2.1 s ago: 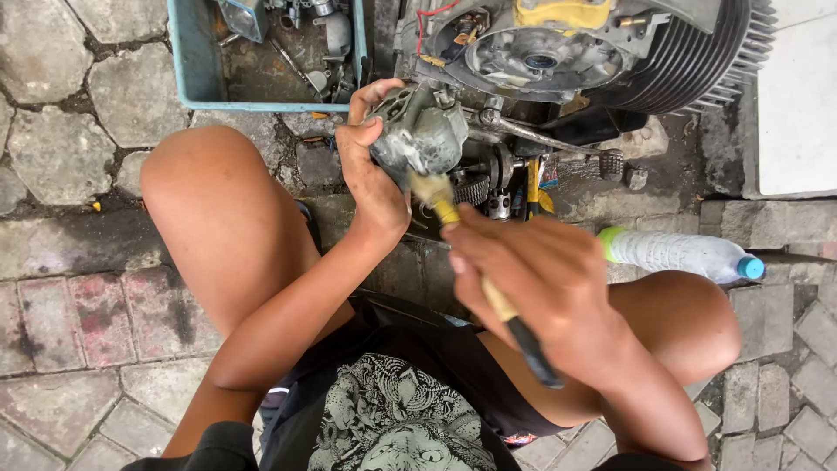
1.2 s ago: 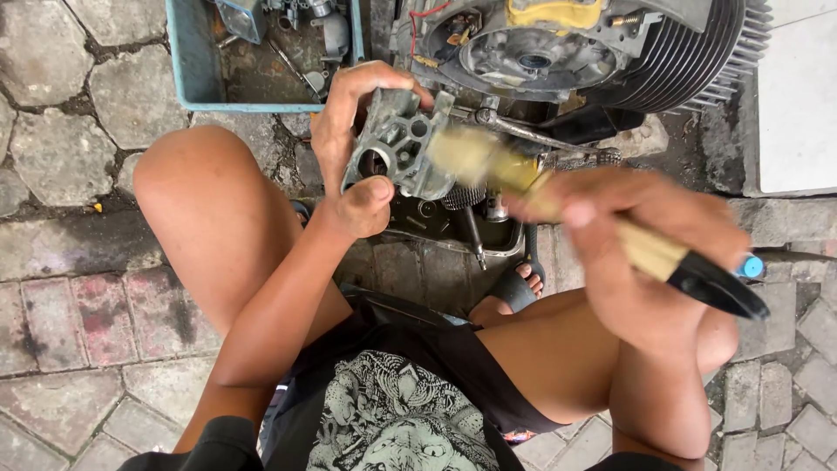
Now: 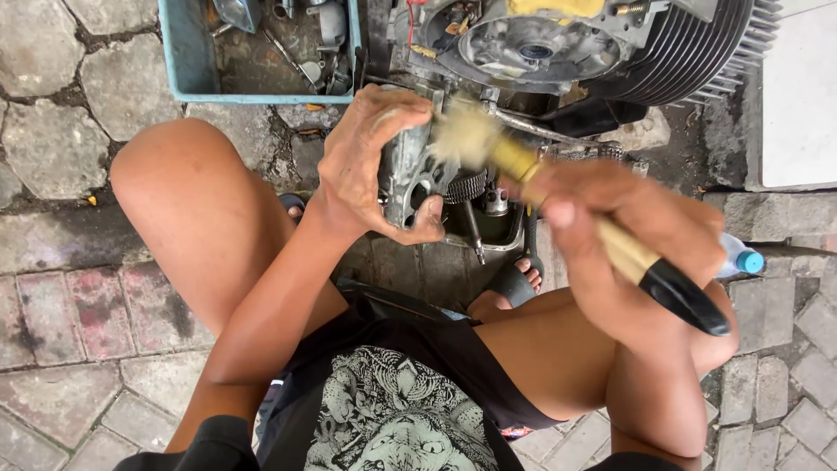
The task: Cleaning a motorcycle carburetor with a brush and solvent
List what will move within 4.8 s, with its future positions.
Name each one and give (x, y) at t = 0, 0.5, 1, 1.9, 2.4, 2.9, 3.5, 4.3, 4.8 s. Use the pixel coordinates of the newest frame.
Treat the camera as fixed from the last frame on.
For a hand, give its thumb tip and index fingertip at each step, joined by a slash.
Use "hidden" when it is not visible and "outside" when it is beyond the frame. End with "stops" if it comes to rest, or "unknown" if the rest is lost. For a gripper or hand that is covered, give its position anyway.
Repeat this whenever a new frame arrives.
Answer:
grey metal carburetor body: (416, 167) (425, 179) (428, 173) (399, 127) (411, 124) (425, 137) (452, 135) (472, 173) (457, 159)
wooden paintbrush with black tip: (582, 220) (620, 177) (630, 187) (486, 251) (550, 250) (504, 165) (550, 119) (550, 111) (492, 107)
left hand: (440, 198)/(423, 117) (442, 241)/(402, 158) (392, 216)/(392, 99) (368, 104)/(434, 82) (363, 68)/(439, 81) (399, 82)/(442, 108) (434, 104)/(439, 105) (464, 143)/(502, 152) (446, 134)/(494, 120)
right hand: (559, 212)/(548, 212) (596, 153)/(602, 156) (581, 184)/(583, 174) (459, 268)/(443, 245) (504, 247)/(502, 228) (468, 156)/(470, 136) (469, 108)/(452, 85) (498, 183)/(515, 125) (786, 317)/outside

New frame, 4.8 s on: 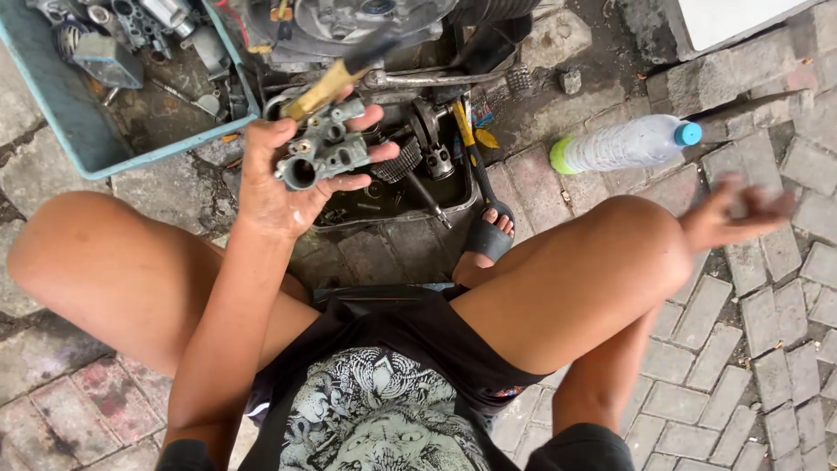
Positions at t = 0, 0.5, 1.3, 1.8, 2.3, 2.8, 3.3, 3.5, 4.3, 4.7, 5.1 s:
grey metal carburetor body: (323, 145) (318, 131) (235, 119) (216, 119) (231, 116) (246, 118) (245, 118) (249, 119) (251, 128) (288, 130) (309, 142)
wooden paintbrush with black tip: (333, 81) (301, 55) (176, 18) (146, 13) (173, 6) (215, 16) (215, 17) (223, 22) (240, 24) (295, 28) (346, 57)
plastic bottle with blue cap: (624, 144) (626, 137) (589, 56) (511, 117) (640, 70) (460, 190) (591, 108) (463, 198) (420, 151) (469, 127) (471, 133)
left hand: (293, 126)/(349, 92) (282, 113)/(329, 77) (177, 102)/(234, 51) (157, 103)/(215, 51) (177, 98)/(232, 51) (193, 100)/(247, 54) (196, 102)/(246, 59) (201, 102)/(254, 59) (211, 102)/(254, 66) (249, 109)/(263, 117) (278, 119)/(292, 128)
right hand: (733, 175)/(792, 186) (602, 127)/(668, 144) (623, 40)/(592, 21) (571, 76)/(497, 70) (678, 75)/(579, 48) (491, 198)/(427, 177) (626, 149)/(550, 100) (503, 214)/(433, 193) (453, 239)/(447, 118) (537, 189)/(532, 62) (542, 195)/(532, 73)

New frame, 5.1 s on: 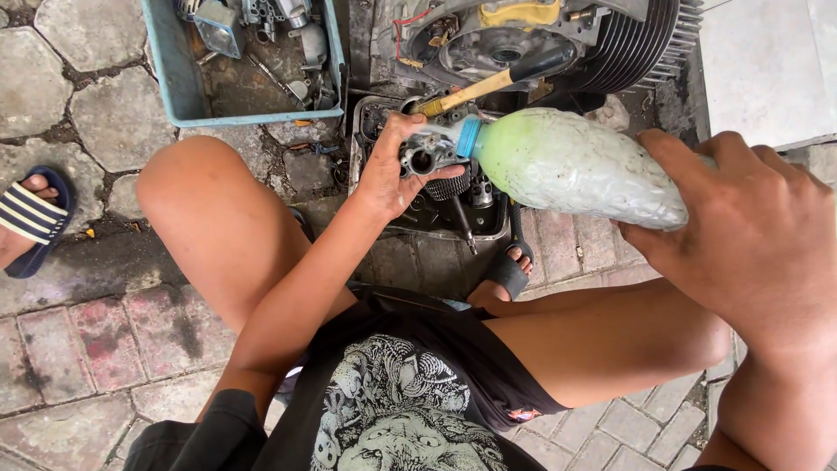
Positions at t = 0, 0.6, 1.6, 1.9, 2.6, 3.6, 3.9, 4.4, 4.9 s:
grey metal carburetor body: (429, 144) (431, 136) (436, 141) (436, 141) (438, 144) (436, 135) (432, 131) (440, 132) (435, 127)
wooden paintbrush with black tip: (487, 86) (475, 64) (490, 74) (488, 70) (487, 71) (444, 58) (435, 48) (444, 59) (440, 51)
plastic bottle with blue cap: (602, 170) (630, 178) (628, 174) (628, 174) (630, 189) (623, 183) (741, 157) (692, 213) (634, 231)
left hand: (414, 119)/(416, 129) (413, 111)/(425, 108) (425, 115)/(427, 122) (424, 114)/(424, 122) (427, 116)/(425, 123) (414, 105)/(449, 86) (412, 104)/(447, 88) (423, 105)/(454, 92) (420, 102)/(449, 89)
right hand: (629, 233)/(653, 139) (612, 213)/(644, 139) (618, 209)/(634, 138) (619, 206)/(632, 142) (623, 221)/(632, 157) (619, 201)/(635, 163) (728, 199)/(766, 146) (659, 214)/(710, 217) (605, 239)/(617, 238)

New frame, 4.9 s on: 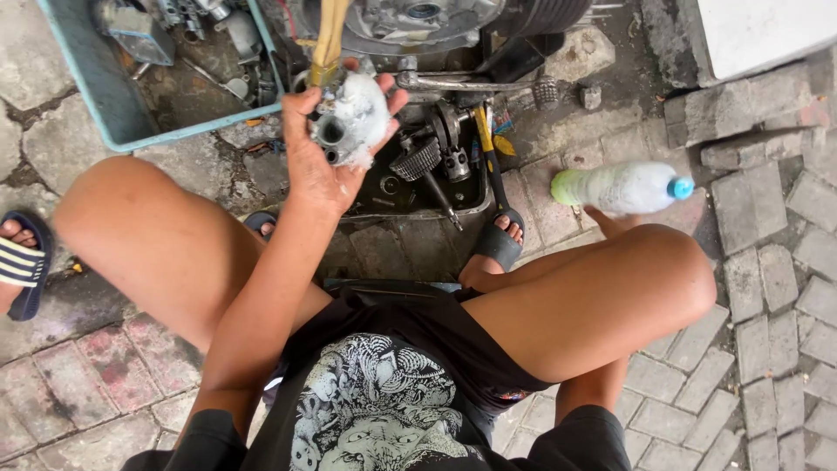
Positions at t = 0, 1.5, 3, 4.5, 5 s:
grey metal carburetor body: (348, 118) (353, 149) (340, 144) (319, 119) (317, 117)
wooden paintbrush with black tip: (330, 29) (470, 165) (494, 182) (397, 173) (405, 157)
plastic bottle with blue cap: (621, 187) (523, 173) stops
left hand: (319, 93)/(357, 70) (325, 134)/(389, 95) (305, 129)/(372, 102) (277, 90)/(334, 71) (272, 90)/(330, 70)
right hand: (593, 198)/(608, 194) (438, 166)/(432, 152) (441, 186)/(439, 171) (378, 211)/(381, 193) (393, 203)/(387, 192)

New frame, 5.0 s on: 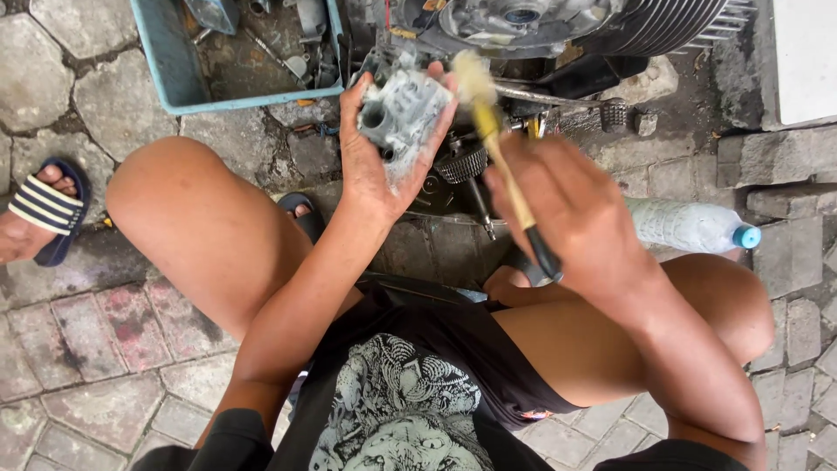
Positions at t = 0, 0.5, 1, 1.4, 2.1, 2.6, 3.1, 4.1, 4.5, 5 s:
grey metal carburetor body: (400, 111) (413, 108) (399, 104) (398, 104) (402, 106) (420, 119) (418, 118) (437, 168) (436, 174) (446, 173)
wooden paintbrush with black tip: (505, 170) (492, 184) (479, 199) (456, 224) (453, 232) (543, 194) (555, 177) (575, 174) (589, 195) (567, 191)
left hand: (364, 78)/(420, 65) (388, 79)/(411, 73) (336, 63)/(400, 52) (360, 73)/(385, 63) (385, 82)/(375, 63) (398, 100)/(419, 73) (368, 75)/(452, 73) (406, 135)/(464, 159) (418, 169)/(461, 158) (429, 166)/(471, 139)
right hand: (481, 215)/(480, 203) (472, 212)/(472, 207) (455, 215)/(463, 199) (445, 227)/(441, 212) (447, 228)/(451, 215) (507, 186)/(502, 181) (516, 205)/(513, 185) (530, 181)/(526, 175) (536, 193)/(536, 194) (527, 189)/(521, 187)

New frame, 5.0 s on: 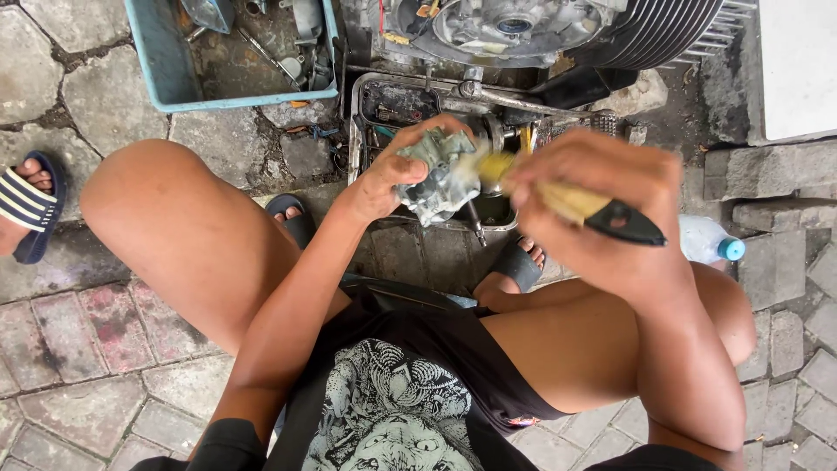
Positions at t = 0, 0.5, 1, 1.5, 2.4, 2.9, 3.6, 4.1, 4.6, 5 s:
grey metal carburetor body: (437, 175) (447, 158) (454, 148) (451, 137) (461, 122) (442, 100) (422, 99) (420, 102) (435, 137) (454, 156)
wooden paintbrush with black tip: (556, 196) (607, 164) (515, 205) (493, 223) (508, 206) (513, 226) (511, 196) (497, 216) (503, 205) (492, 238)
left hand: (420, 168)/(463, 142) (470, 203)/(453, 132) (485, 187)/(442, 113) (470, 177)/(433, 118) (474, 181)/(432, 112) (391, 104)/(424, 98) (405, 104)/(427, 87) (403, 97)/(413, 64) (385, 110)/(440, 119) (390, 135)/(465, 130)
right hand: (515, 193)/(510, 191) (551, 164)/(552, 160) (499, 221)/(494, 202) (469, 233)/(478, 213) (486, 204)/(489, 190) (488, 212)/(492, 201) (482, 205)/(491, 195) (475, 220)/(480, 205) (470, 213)/(482, 206) (459, 229)/(470, 228)

